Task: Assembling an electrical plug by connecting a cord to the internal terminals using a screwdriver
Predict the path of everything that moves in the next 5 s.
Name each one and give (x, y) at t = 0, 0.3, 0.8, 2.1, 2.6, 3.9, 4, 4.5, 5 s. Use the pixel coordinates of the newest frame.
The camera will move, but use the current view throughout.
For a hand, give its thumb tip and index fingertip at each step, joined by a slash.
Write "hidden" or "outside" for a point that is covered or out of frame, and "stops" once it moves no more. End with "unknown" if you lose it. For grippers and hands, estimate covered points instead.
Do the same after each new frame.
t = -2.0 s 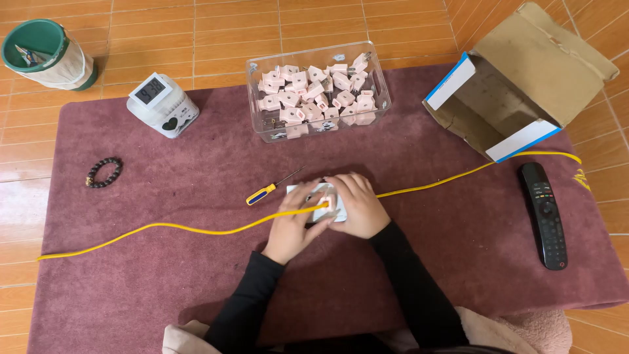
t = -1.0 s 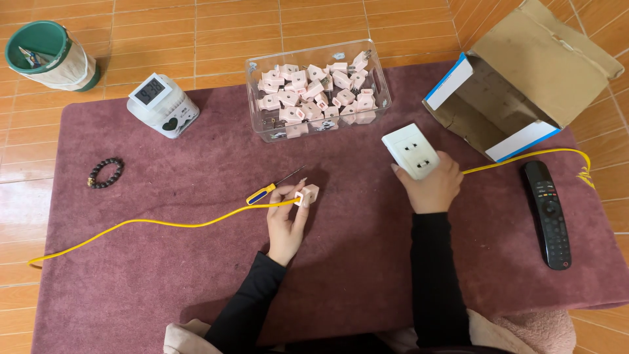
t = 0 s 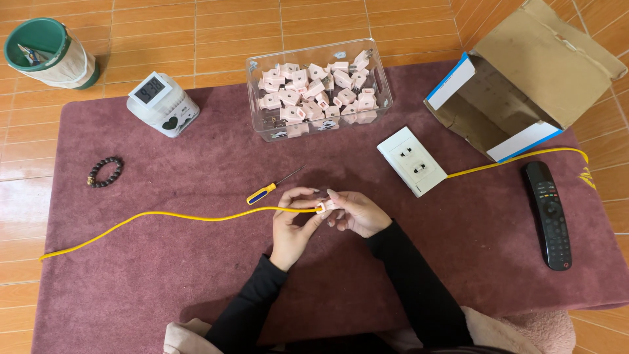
yellow plug cord: (177, 215) (187, 209) (192, 230) stops
yellow and blue screwdriver: (269, 188) (269, 188) (269, 188) (306, 203) (303, 201) (301, 199) stops
pink plug body: (328, 206) (347, 185) (349, 180) (349, 174) (345, 176) (346, 181) stops
left hand: (328, 213)/(322, 201) (322, 218)/(322, 209) (319, 212)/(318, 202) (305, 207)/(310, 198) (302, 205)/(307, 197) (304, 206)/(304, 188) (298, 202)/(301, 193) (296, 198)/(300, 193) (300, 204)/(302, 196)
right hand: (332, 194)/(324, 205) (351, 174)/(346, 181) (350, 174)/(344, 174) (344, 185)/(343, 176) (339, 188)/(345, 173) stops

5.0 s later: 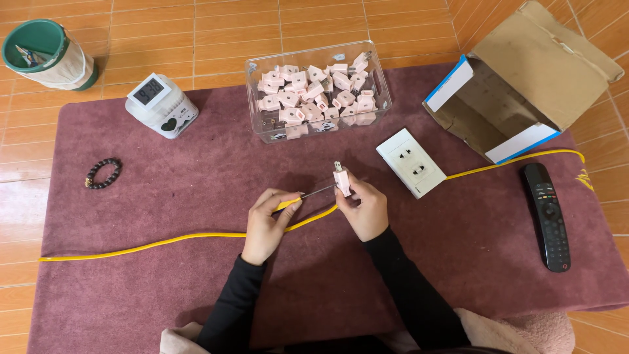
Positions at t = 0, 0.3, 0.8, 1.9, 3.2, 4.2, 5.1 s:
yellow and blue screwdriver: (296, 201) (297, 204) (294, 204) (293, 205) (288, 201) (319, 232) (319, 231)
pink plug body: (342, 182) (340, 183) (339, 184) (337, 184) (338, 187) (334, 193) (352, 177)
pink plug cover half: hidden hidden hidden hidden hidden (350, 195) (361, 184)
left hand: (299, 205)/(301, 197) (288, 195)/(298, 202) (283, 195)/(295, 202) (281, 194)/(292, 208) (274, 188)/(288, 204) (319, 228)/(314, 225) (317, 224)/(316, 223)
right hand: (334, 190)/(342, 170) (335, 190)/(341, 169) (333, 192)/(340, 172) (332, 195)/(339, 175) (337, 191)/(335, 174) (333, 193)/(328, 181) (348, 187)/(352, 165)

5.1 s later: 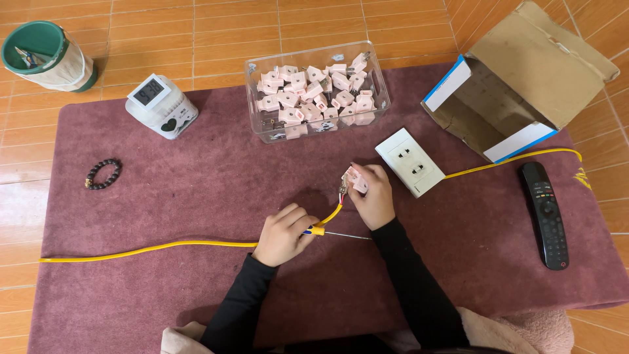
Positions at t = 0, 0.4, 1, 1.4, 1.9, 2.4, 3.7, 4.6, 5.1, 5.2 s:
yellow and blue screwdriver: (319, 231) (320, 231) (319, 228) (319, 227) (319, 225) (318, 225) (310, 210) (296, 202) stops
left hand: (317, 224)/(316, 223) (317, 224)/(316, 223) (315, 220)/(315, 221) (315, 219)/(314, 219) (313, 218)/(312, 218) (314, 220)/(312, 217) (318, 218)/(310, 199) (295, 205)/(299, 196) (296, 207)/(295, 192) (292, 203)/(295, 196)
right hand: (348, 187)/(352, 165) (351, 186)/(354, 165) (350, 184)/(351, 165) (344, 184)/(343, 176) (341, 183)/(344, 177) (340, 184)/(342, 174) (346, 182)/(345, 176) (345, 185)/(346, 177) (341, 188)/(342, 181) (341, 189)/(341, 182)

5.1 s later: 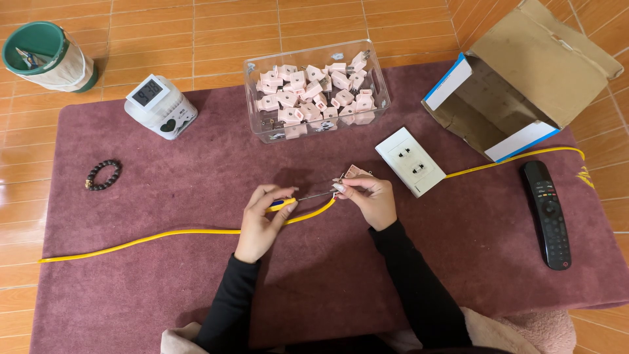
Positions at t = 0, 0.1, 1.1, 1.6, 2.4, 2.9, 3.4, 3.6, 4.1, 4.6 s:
yellow and blue screwdriver: (292, 202) (292, 201) (292, 205) (301, 220) (303, 226) (304, 228) (291, 203) (291, 201) (291, 202) (289, 206)
left hand: (295, 206)/(294, 191) (292, 202)/(294, 195) (288, 201)/(294, 207) (306, 219)/(299, 216) (304, 217)/(300, 220) (305, 219)/(301, 221) (292, 206)/(293, 197) stops

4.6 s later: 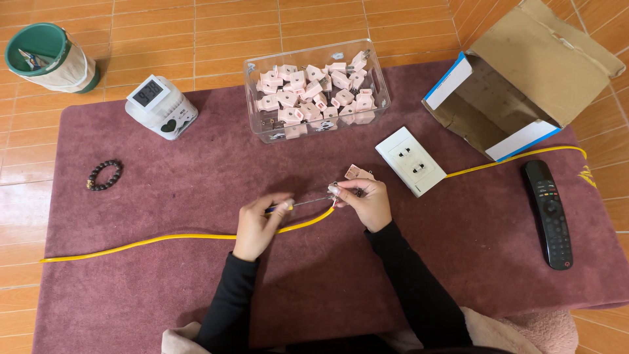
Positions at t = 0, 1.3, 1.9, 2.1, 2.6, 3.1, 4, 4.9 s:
yellow plug cord: (192, 236) (186, 232) (161, 209) stops
yellow and blue screwdriver: (289, 206) (297, 222) (291, 211) (306, 222) (285, 214) (282, 213) (278, 218) (284, 226)
pink plug body: (354, 172) (354, 172) (354, 172) (354, 172) (354, 172) (352, 176) (329, 210) (325, 218)
metal plug prong: hidden hidden (323, 206) (320, 209) (298, 196) (297, 195) (308, 204) (316, 215)
metal plug prong: hidden (366, 185) (347, 201) (343, 206) (323, 211) (298, 217) stops
left hand: (289, 206)/(292, 198) (300, 217)/(294, 217) (295, 204)/(302, 200) (304, 215)/(319, 211) (290, 199)/(293, 196) (290, 199)/(293, 195) (301, 209)/(302, 204) (304, 217)/(307, 215)
right hand: (335, 189)/(336, 184) (344, 176)/(347, 174) (325, 206)/(322, 198) (322, 220)/(318, 203) (320, 211)/(312, 184) (352, 187)/(350, 171) (321, 208)/(318, 207) (317, 224)/(329, 230)

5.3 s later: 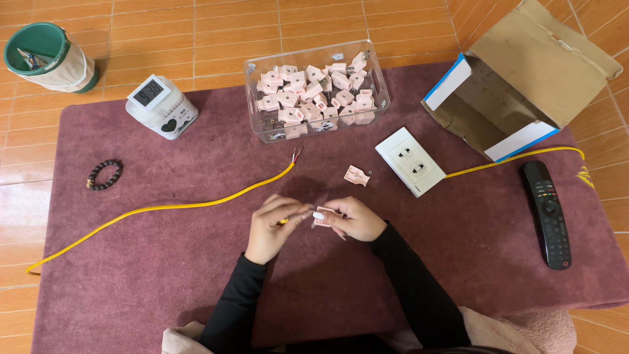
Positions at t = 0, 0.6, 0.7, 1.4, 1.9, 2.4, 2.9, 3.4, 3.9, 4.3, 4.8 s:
yellow and blue screwdriver: (284, 222) (292, 190) (299, 197) (303, 208) (300, 202) (299, 204) (300, 205) (300, 202) (301, 202) (284, 195) (289, 203)
pink plug body: (326, 217) (352, 180) (351, 181) (351, 184) (350, 185) (348, 185) (348, 185) (349, 185) (348, 184) (319, 203) (310, 220)
metal plug prong: (313, 208) (345, 169) (344, 170) (343, 172) (342, 174) (340, 175) (340, 174) (341, 174) (340, 174) (311, 200) (305, 215)
left hand: (307, 214)/(308, 209) (290, 203)/(292, 180) (295, 206)/(301, 191) (302, 213)/(307, 203) (300, 209)/(306, 200) (292, 201)/(296, 186) (292, 204)/(298, 189) (298, 207)/(303, 193) (299, 207)/(304, 199) (287, 199)/(286, 187) (296, 206)/(294, 195)
right hand: (318, 214)/(330, 228) (341, 180)/(343, 202) (341, 181)/(343, 201) (341, 185)/(340, 194) (341, 185)/(342, 178) (342, 187)/(342, 179) (342, 188)/(341, 180) (342, 187)/(342, 179) (342, 187)/(342, 177) (318, 207)/(312, 204) (306, 223)/(311, 225)

